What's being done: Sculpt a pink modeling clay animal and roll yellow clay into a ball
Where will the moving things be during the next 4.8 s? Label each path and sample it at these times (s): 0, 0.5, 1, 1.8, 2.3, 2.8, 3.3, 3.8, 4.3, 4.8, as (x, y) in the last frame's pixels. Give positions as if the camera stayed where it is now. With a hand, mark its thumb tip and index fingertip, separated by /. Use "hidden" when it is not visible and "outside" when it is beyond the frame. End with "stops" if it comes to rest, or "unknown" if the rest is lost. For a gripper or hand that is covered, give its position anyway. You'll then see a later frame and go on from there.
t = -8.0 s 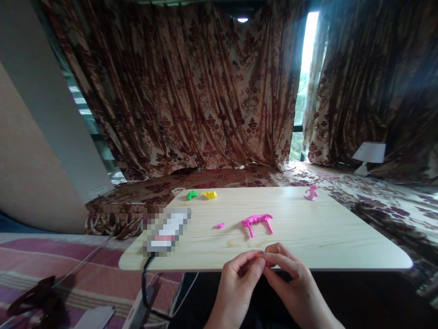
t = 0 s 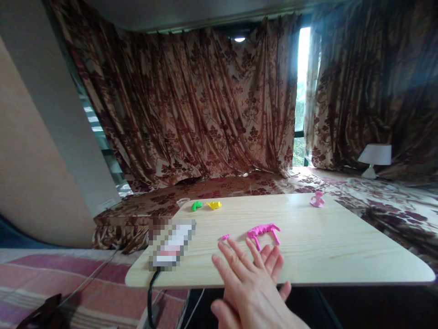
pink modeling clay lump: hidden hidden hidden hidden hidden hidden (263, 281) (271, 280) stops
left hand: (230, 274)/(244, 243) (248, 258)/(264, 238) (245, 253)/(263, 235) (236, 250)/(259, 237) (234, 248)/(250, 231) (238, 251)/(258, 237) (263, 265)/(271, 256) (264, 275)/(272, 282) (268, 279)/(274, 278) (276, 284)/(274, 272)
right hand: (231, 282)/(213, 263) (237, 275)/(221, 251) (240, 269)/(227, 243) (235, 309)/(216, 294) (234, 309)/(216, 288) (237, 297)/(221, 274) (271, 288)/(259, 263) (277, 287)/(266, 267) (279, 288)/(268, 272) (280, 288)/(271, 274)

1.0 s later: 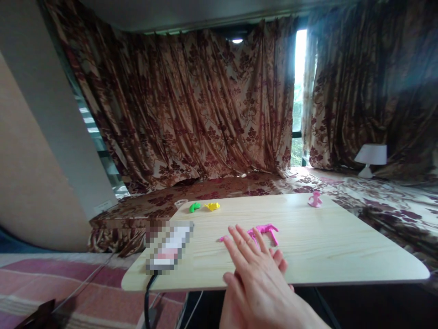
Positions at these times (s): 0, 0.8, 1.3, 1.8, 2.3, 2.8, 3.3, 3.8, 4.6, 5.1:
pink modeling clay lump: hidden hidden hidden hidden (261, 281) (269, 280) stops
left hand: (243, 253)/(261, 235) (234, 250)/(257, 237) (232, 248)/(248, 232) (236, 252)/(256, 238) (261, 265)/(269, 256) (261, 275)/(270, 282) (266, 279)/(272, 278) (274, 284)/(272, 273) (269, 280)/(267, 275) (270, 279)/(273, 280)
right hand: (237, 269)/(225, 244) (232, 310)/(213, 295) (231, 310)/(213, 290) (234, 298)/(219, 275) (269, 289)/(257, 263) (275, 287)/(263, 268) (277, 288)/(266, 272) (278, 288)/(269, 274) (276, 291)/(269, 270) (277, 291)/(268, 270)

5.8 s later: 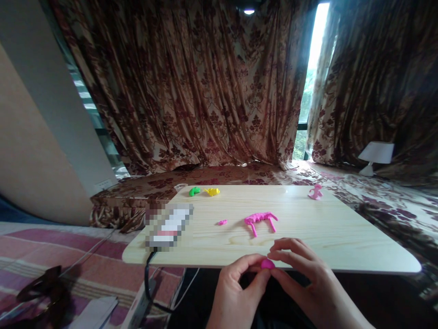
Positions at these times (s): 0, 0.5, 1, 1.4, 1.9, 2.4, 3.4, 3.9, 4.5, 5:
pink modeling clay lump: (267, 264) (267, 268) (271, 271) (273, 274) (263, 262) (266, 264) (269, 264) (270, 269) (268, 269) (261, 265)
left hand: (270, 270)/(272, 262) (276, 275)/(276, 270) (278, 276)/(277, 279) (279, 276)/(277, 279) (273, 271)/(271, 262) (270, 265)/(272, 264) (271, 266)/(271, 263) (265, 262)/(271, 255) (265, 266)/(272, 262) (257, 259)/(264, 253)
right hand: (276, 272)/(267, 260) (276, 269)/(268, 270) (274, 259)/(270, 264) (272, 259)/(270, 267) (273, 266)/(272, 269) (278, 263)/(276, 269) (284, 264)/(281, 266) (282, 283)/(269, 262) (277, 277)/(266, 272) (282, 276)/(270, 256)

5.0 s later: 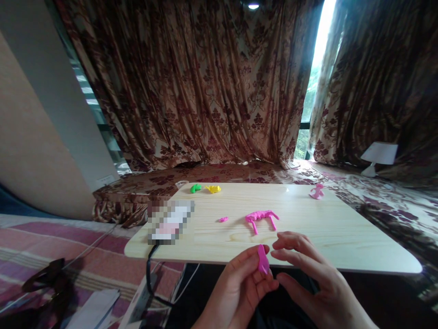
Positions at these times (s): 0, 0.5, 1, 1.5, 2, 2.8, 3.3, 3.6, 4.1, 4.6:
pink modeling clay lump: (264, 261) (265, 262) (266, 256) (263, 262) (264, 255) (266, 251) (270, 259) (269, 254) (271, 259) (270, 258)
left hand: (260, 255)/(267, 249) (257, 252)/(270, 255) (274, 263)/(274, 258) (273, 267)/(272, 265) (267, 261)/(266, 254) (268, 257)/(267, 251) (265, 254)/(270, 255) (271, 259)/(275, 260) (272, 267)/(277, 260) (273, 263)/(273, 260)
right hand: (285, 273)/(274, 252) (277, 259)/(272, 262) (276, 259)/(271, 257) (268, 257)/(261, 258) (276, 254)/(272, 256) (273, 257)/(266, 257) (272, 259)/(272, 270) (275, 259)/(269, 260) (276, 252)/(271, 263) (280, 250)/(275, 261)

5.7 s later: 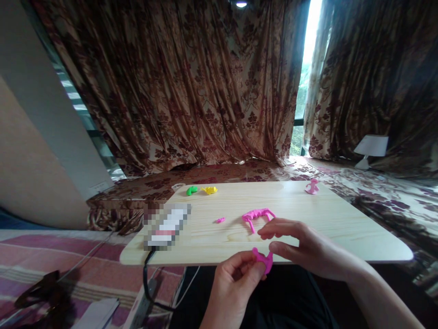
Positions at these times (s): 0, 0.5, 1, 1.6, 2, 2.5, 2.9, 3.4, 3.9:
pink modeling clay lump: (264, 260) (262, 257) (255, 251) (257, 253) stops
left hand: (266, 262)/(267, 260) (264, 258)/(263, 256) (259, 255)/(257, 252) (262, 257)/(258, 255) stops
right hand: (272, 250)/(260, 238) (262, 238)/(256, 239) (264, 240)/(260, 244) (263, 248)/(263, 256) (266, 242)/(264, 252) (266, 247)/(261, 250) (268, 245)/(262, 245) (271, 240)/(269, 248) (273, 240)/(269, 251)

